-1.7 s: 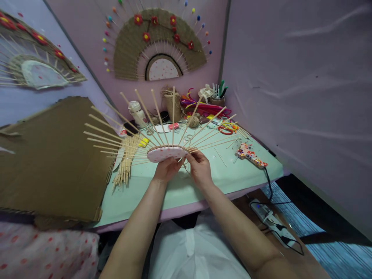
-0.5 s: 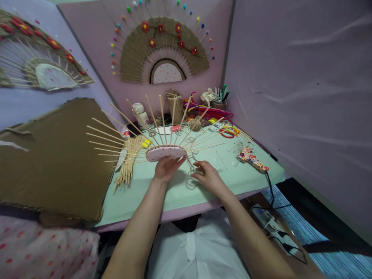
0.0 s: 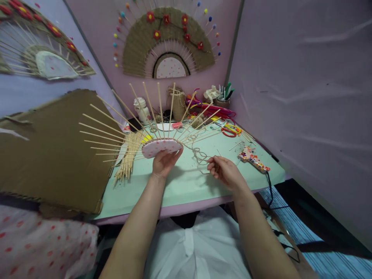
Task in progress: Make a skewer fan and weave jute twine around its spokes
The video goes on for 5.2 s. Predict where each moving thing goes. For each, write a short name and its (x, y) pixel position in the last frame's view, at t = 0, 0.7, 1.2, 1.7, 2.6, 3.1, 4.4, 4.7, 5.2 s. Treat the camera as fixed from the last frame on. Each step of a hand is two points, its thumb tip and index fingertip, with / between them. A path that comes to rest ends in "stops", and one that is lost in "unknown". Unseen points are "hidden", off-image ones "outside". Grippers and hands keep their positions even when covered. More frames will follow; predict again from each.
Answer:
skewer fan frame with dotted half-round base: (162, 145) (162, 145) (162, 145) (163, 145) (166, 144) (166, 146) (168, 152) stops
floral hot glue gun: (252, 159) (252, 159) (252, 159) (252, 159) (251, 156) (252, 154) (201, 172) stops
left hand: (168, 150)/(169, 142) (168, 150)/(168, 142) (169, 150)/(168, 141) (170, 150)/(171, 143) (173, 151)/(172, 147) (173, 151)/(173, 144) (177, 158)/(180, 149) (178, 159)/(179, 150) (178, 160)/(177, 151)
right hand: (213, 156)/(209, 161) (207, 167)/(208, 166) (222, 154)/(218, 148) (218, 155)/(214, 151) (248, 159)/(256, 151) (241, 163)/(240, 163) (195, 181)/(192, 177) (195, 182)/(192, 176) (195, 182)/(193, 174)

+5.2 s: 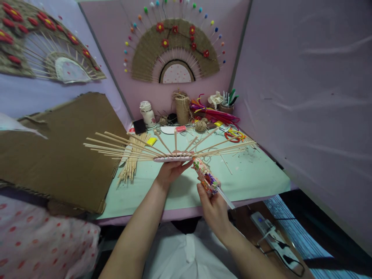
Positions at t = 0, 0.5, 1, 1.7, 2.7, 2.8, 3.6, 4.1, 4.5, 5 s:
floral hot glue gun: (206, 176) (206, 176) (205, 177) (206, 177) (205, 179) (205, 179) (202, 180) (200, 181) (200, 182) (193, 191)
right hand: (199, 186)/(197, 177) (198, 185)/(196, 181) (198, 185)/(197, 180) (198, 187)/(197, 180) (197, 188)/(198, 182) (197, 188)/(196, 183) (195, 189)/(193, 188) (195, 188)/(191, 189) (196, 187)/(190, 186) (190, 198)/(188, 196)

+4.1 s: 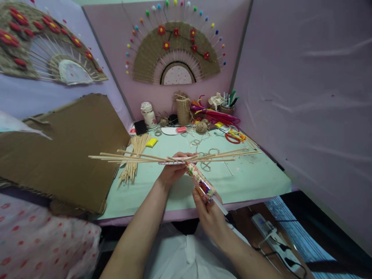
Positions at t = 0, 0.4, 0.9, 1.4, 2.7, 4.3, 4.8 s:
skewer fan frame with dotted half-round base: (175, 160) (175, 161) (177, 158) (173, 153) (172, 153) hidden hidden
floral hot glue gun: (201, 182) (201, 183) (194, 191) (253, 164) (248, 169) stops
length of jute twine: (206, 162) (206, 162) (206, 162) (206, 162) (224, 149) (193, 163) (194, 165)
left hand: (187, 166)/(185, 159) (187, 166)/(186, 159) (186, 162)/(186, 156) (181, 157)/(183, 149) (180, 157)/(183, 149) unknown
right hand: (196, 189)/(192, 190) (197, 188)/(191, 186) (191, 199)/(188, 197) (255, 174)/(260, 166) (229, 138)/(231, 135) (144, 170)/(144, 173) (137, 195)/(138, 195)

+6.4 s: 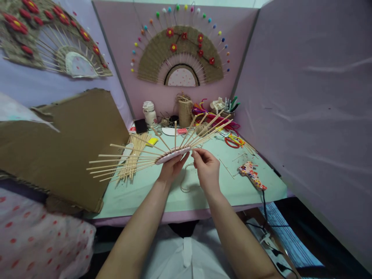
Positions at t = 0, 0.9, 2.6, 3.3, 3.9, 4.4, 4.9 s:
skewer fan frame with dotted half-round base: (173, 154) (172, 156) (169, 147) stops
length of jute twine: (189, 172) (189, 175) (198, 163) (175, 172) (176, 172) (175, 172) (200, 170)
left hand: (182, 155)/(180, 149) (184, 156)/(182, 149) (174, 153)/(178, 149) (180, 153)/(180, 149) stops
right hand: (194, 151)/(192, 150) (187, 156)/(187, 151) (173, 163)/(170, 151) (186, 152)/(190, 138) (187, 153)/(190, 139) (186, 159)/(182, 152) (173, 161)/(170, 143)

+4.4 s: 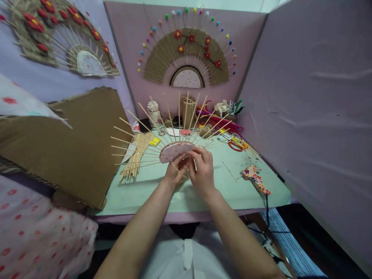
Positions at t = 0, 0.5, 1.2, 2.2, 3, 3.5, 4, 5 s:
skewer fan frame with dotted half-round base: (177, 150) (176, 149) (178, 150) (179, 151) (181, 155) (182, 157) (180, 151) (184, 154)
length of jute twine: (180, 172) (205, 171) (179, 170) (182, 173) (183, 173) (188, 174) (200, 168) (187, 176)
left hand: (186, 154)/(186, 151) (186, 155)/(188, 149) (188, 156)/(189, 152) (189, 156)/(190, 151) (192, 159)/(194, 155) (197, 166)/(196, 161) (186, 156)/(186, 154) (194, 158)/(194, 154)
right hand: (191, 159)/(187, 152) (177, 161)/(176, 144) (186, 159)/(185, 144) (194, 162)/(198, 148) (193, 166)/(195, 152) (194, 165)/(200, 152) (191, 175)/(188, 170) (196, 167)/(206, 152)

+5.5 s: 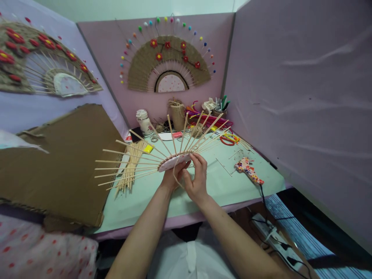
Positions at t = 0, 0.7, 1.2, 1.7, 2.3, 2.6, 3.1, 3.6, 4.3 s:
floral hot glue gun: (248, 170) (248, 170) (248, 170) (248, 170) (248, 170) (248, 170) (248, 170) (244, 166) (241, 158)
length of jute twine: (177, 179) (182, 175) (183, 174) (193, 169) (187, 170) (188, 170) (188, 177) (193, 174) (192, 175)
left hand: (186, 162)/(186, 157) (180, 159)/(176, 154) (178, 158)/(173, 153) (181, 160)/(178, 158) (183, 160)/(182, 155) (184, 160)/(183, 156) (185, 161)/(183, 156) (184, 160)/(180, 154) (186, 162)/(184, 155)
right hand: (185, 170)/(191, 154) (189, 170)/(188, 165) (178, 185)/(176, 185) (200, 162)/(202, 162) (187, 168)/(187, 169) (188, 170)/(186, 170) (190, 169)/(186, 168) (237, 166)/(243, 160) (240, 161)/(233, 162)

